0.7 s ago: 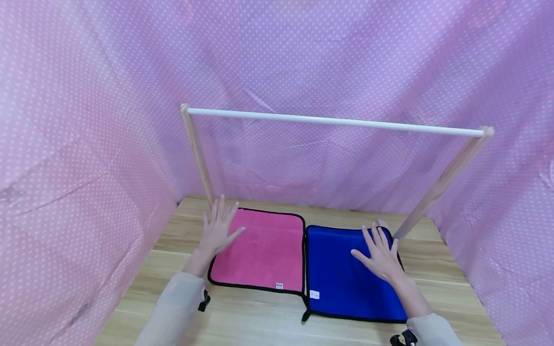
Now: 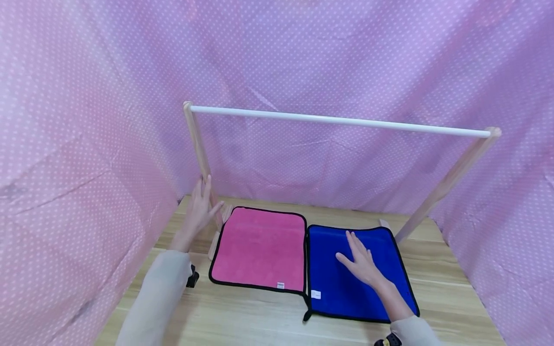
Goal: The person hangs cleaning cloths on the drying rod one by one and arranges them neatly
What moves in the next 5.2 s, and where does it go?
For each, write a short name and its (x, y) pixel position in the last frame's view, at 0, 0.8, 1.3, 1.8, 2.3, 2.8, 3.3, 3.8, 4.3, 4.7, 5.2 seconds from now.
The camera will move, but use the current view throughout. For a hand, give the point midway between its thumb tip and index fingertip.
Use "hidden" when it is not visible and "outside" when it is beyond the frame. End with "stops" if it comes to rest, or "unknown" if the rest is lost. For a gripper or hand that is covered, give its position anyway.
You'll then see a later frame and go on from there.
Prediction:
pink cleaning cloth: (261, 249) (261, 249) (261, 249) (261, 249) (260, 249) (260, 249) (258, 248) (259, 245) (270, 239) (282, 220) (284, 197)
left hand: (212, 189) (203, 172) stops
right hand: (341, 245) (308, 250) (300, 249) (302, 247) (297, 251) (295, 248) (291, 239) (281, 223) (281, 207) (288, 190) (296, 162)

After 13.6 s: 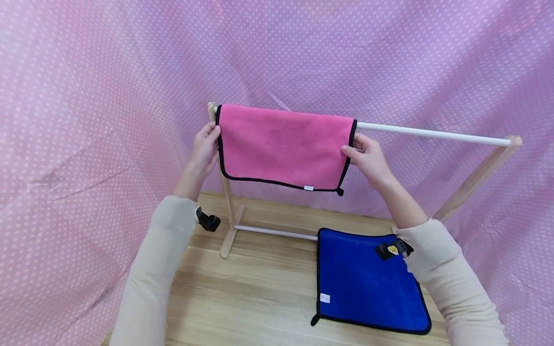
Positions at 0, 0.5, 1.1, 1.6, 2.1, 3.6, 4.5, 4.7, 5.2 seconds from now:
left hand: (218, 123) (221, 129) (210, 111) (213, 122) (211, 116) (214, 150) (218, 174) (220, 177) (223, 184)
right hand: (341, 142) (343, 146) (339, 130) (342, 136) (346, 129) (341, 159) (341, 188) (344, 194) (348, 212)

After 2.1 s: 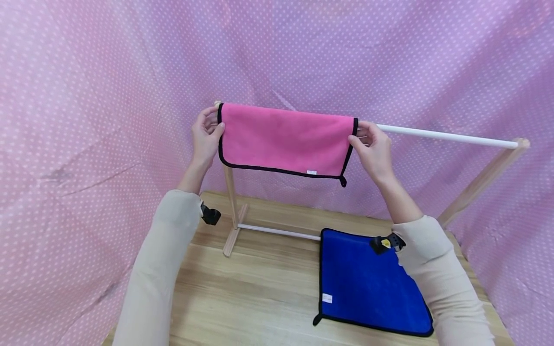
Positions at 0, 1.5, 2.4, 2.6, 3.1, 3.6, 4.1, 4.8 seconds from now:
left hand: (217, 115) (219, 149) (223, 172) (224, 176) (228, 182) stops
right hand: (352, 129) (346, 160) (345, 189) (348, 194) (352, 212) (358, 239) (371, 252) (385, 264)

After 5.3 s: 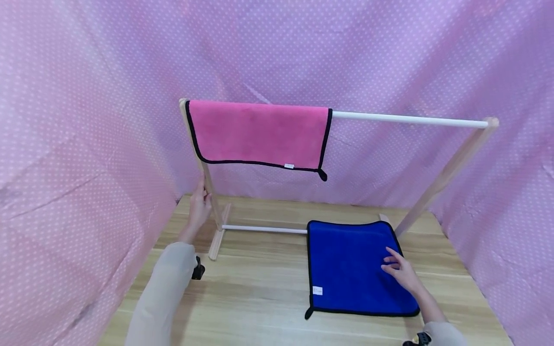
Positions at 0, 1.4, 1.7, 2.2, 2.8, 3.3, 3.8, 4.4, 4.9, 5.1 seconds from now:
blue cleaning cloth: (358, 267) (358, 267) (360, 267) (358, 269) (356, 267) (355, 259) (370, 246) (372, 228) (385, 208) (389, 197)
right hand: (386, 260) (405, 270) (399, 272) (395, 266) (384, 249) (382, 232) (388, 215) (400, 197) (413, 171) (420, 165)

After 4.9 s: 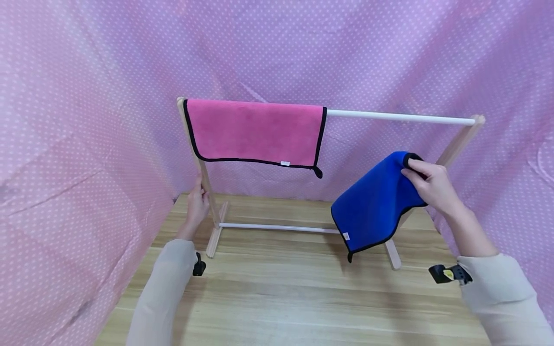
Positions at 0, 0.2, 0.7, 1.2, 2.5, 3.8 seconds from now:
blue cleaning cloth: (377, 201) (380, 190) (388, 169) (392, 154) stops
left hand: (199, 183) (199, 183) (199, 183) (199, 183) (200, 182) (336, 197)
right hand: (405, 167) (411, 161) (432, 134) (432, 105) (432, 97) (436, 98)

